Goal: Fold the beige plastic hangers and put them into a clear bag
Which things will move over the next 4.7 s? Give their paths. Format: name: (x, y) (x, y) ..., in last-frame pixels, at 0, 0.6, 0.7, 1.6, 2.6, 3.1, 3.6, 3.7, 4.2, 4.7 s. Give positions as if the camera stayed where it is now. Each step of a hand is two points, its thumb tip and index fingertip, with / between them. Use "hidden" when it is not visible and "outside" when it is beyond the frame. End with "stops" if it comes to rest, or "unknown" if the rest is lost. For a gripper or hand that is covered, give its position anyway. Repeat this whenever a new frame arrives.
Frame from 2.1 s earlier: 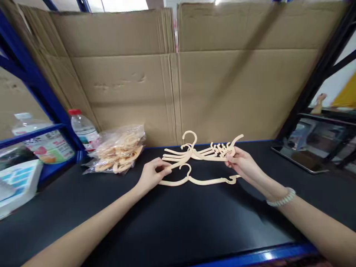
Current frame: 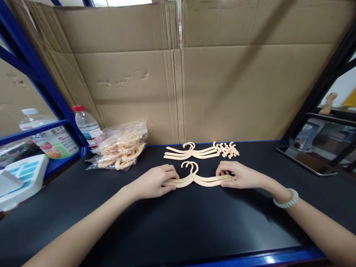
beige plastic hanger: (191, 155) (191, 155) (191, 155) (191, 155) (191, 156) (192, 153) (195, 141) (193, 145) (185, 149) (190, 150)
left hand: (175, 186)/(179, 183) (173, 169)/(175, 167) (170, 164)/(172, 163) (170, 165)/(173, 165) (168, 162)/(172, 163) (167, 162)/(171, 160) (171, 163)/(172, 151) (169, 162)/(173, 156) (166, 161)/(167, 165) (168, 161)/(169, 164)
right hand: (221, 184)/(219, 179) (220, 181)/(219, 176) (220, 181)/(219, 176) (225, 153)/(222, 154) (216, 158)/(215, 159) (218, 158)/(220, 159) (222, 154)/(227, 155) (221, 156)/(225, 157) (231, 150)/(230, 150) (227, 154)/(222, 157)

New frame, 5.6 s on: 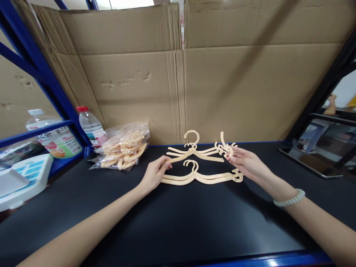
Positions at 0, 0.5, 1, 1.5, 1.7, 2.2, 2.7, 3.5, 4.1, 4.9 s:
beige plastic hanger: (193, 151) (194, 153) (194, 154) (194, 154) (194, 155) (195, 155) (196, 153) (190, 153) (188, 159) (195, 182)
beige hanger end clip: (225, 146) (232, 147) (228, 150) (229, 149) (230, 149) (229, 150) (232, 147) (232, 146) (234, 153) (240, 176)
left hand: (170, 162)/(172, 165) (170, 163)/(173, 165) (170, 163)/(173, 164) (170, 163)/(173, 163) (170, 163)/(173, 163) (171, 163)/(173, 164) (172, 165)/(175, 166) (174, 170)/(173, 171) (169, 175)/(166, 177) (169, 186)/(168, 188)
right hand: (228, 158)/(228, 148) (227, 158)/(227, 159) (223, 160)/(227, 162) (224, 160)/(228, 162) (224, 160)/(228, 162) (223, 161)/(228, 162) (223, 158)/(231, 159) (225, 154)/(226, 156) (232, 152)/(230, 153) (243, 178)/(245, 177)

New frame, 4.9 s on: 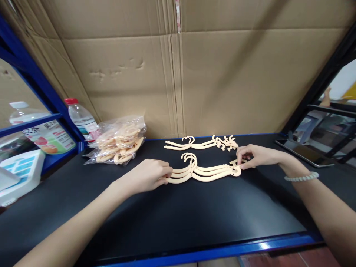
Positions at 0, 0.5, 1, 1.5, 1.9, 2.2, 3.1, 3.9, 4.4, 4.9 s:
left hand: (166, 179)/(165, 181) (170, 180)/(170, 180) (174, 174)/(175, 175) (169, 176)/(173, 173) (170, 175)/(173, 171) (170, 175)/(174, 170) (168, 176)/(176, 168) (166, 159)/(166, 158) (167, 158)/(168, 158) (166, 160)/(169, 160)
right hand: (240, 169)/(241, 168) (222, 184)/(214, 169) (222, 173)/(216, 164) (220, 171)/(214, 162) (220, 170)/(213, 163) (221, 170)/(213, 163) (225, 149)/(223, 150) (229, 146)/(226, 147) (219, 143)/(217, 143) (215, 146)/(211, 145)

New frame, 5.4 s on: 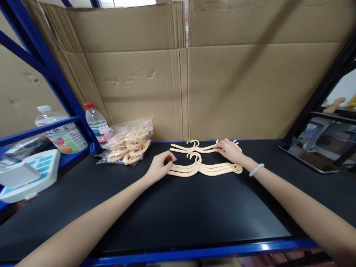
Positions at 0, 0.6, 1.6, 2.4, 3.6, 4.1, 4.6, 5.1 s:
beige hanger end clip: hidden hidden (219, 143) (222, 145) (225, 139) (230, 143) (231, 144) (227, 146)
left hand: (171, 162)/(175, 162) (170, 160)/(174, 159) (179, 162)/(183, 160) (179, 162)/(181, 160) (179, 162)/(182, 161) stops
right hand: (216, 150)/(214, 151) (221, 144)/(220, 146) (222, 153)/(225, 153) (225, 150)/(220, 150) (228, 146)/(230, 141) (227, 153)/(226, 151) (228, 153)/(228, 156) (224, 154)/(227, 157)

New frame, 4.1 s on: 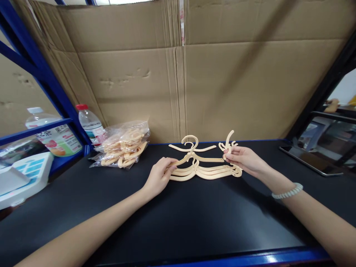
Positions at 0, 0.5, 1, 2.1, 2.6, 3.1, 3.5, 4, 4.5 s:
beige plastic hanger: (192, 154) (194, 156) (195, 159) (189, 151) (194, 174) (195, 176) (195, 174) stops
beige hanger end clip: (228, 145) (229, 147) (226, 149) (234, 145) (238, 167) (240, 176) (239, 174) stops
left hand: (175, 165)/(178, 164) (175, 165)/(179, 165) (176, 166)/(180, 165) (174, 164)/(175, 163) (173, 180)/(171, 184) (176, 183)/(175, 187) (177, 177)/(175, 181) (178, 179)/(178, 181) (179, 177)/(179, 181)
right hand: (225, 156)/(225, 154) (226, 156)/(227, 159) (222, 157)/(226, 160) (231, 145)/(229, 145) (240, 166)/(238, 163) (243, 175)/(243, 173) (242, 172)/(244, 171) (242, 172)/(242, 170) (243, 169)/(243, 169)

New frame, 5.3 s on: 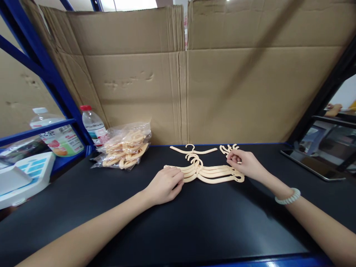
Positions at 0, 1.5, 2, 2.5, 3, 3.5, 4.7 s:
beige plastic hanger: (192, 151) (192, 151) (192, 151) (192, 151) (192, 151) (210, 137) (196, 153)
left hand: (182, 181)/(180, 186) (182, 184)/(178, 189) (182, 185)/(179, 189) (181, 183)/(178, 189) (181, 184)/(178, 189) (173, 164)/(174, 160) (176, 166)/(178, 164)
right hand: (229, 161)/(230, 162) (233, 176)/(226, 167) (232, 156)/(228, 157) (218, 151)/(212, 148) (213, 150)/(212, 152) (229, 147)/(231, 148) (228, 156)/(223, 158)

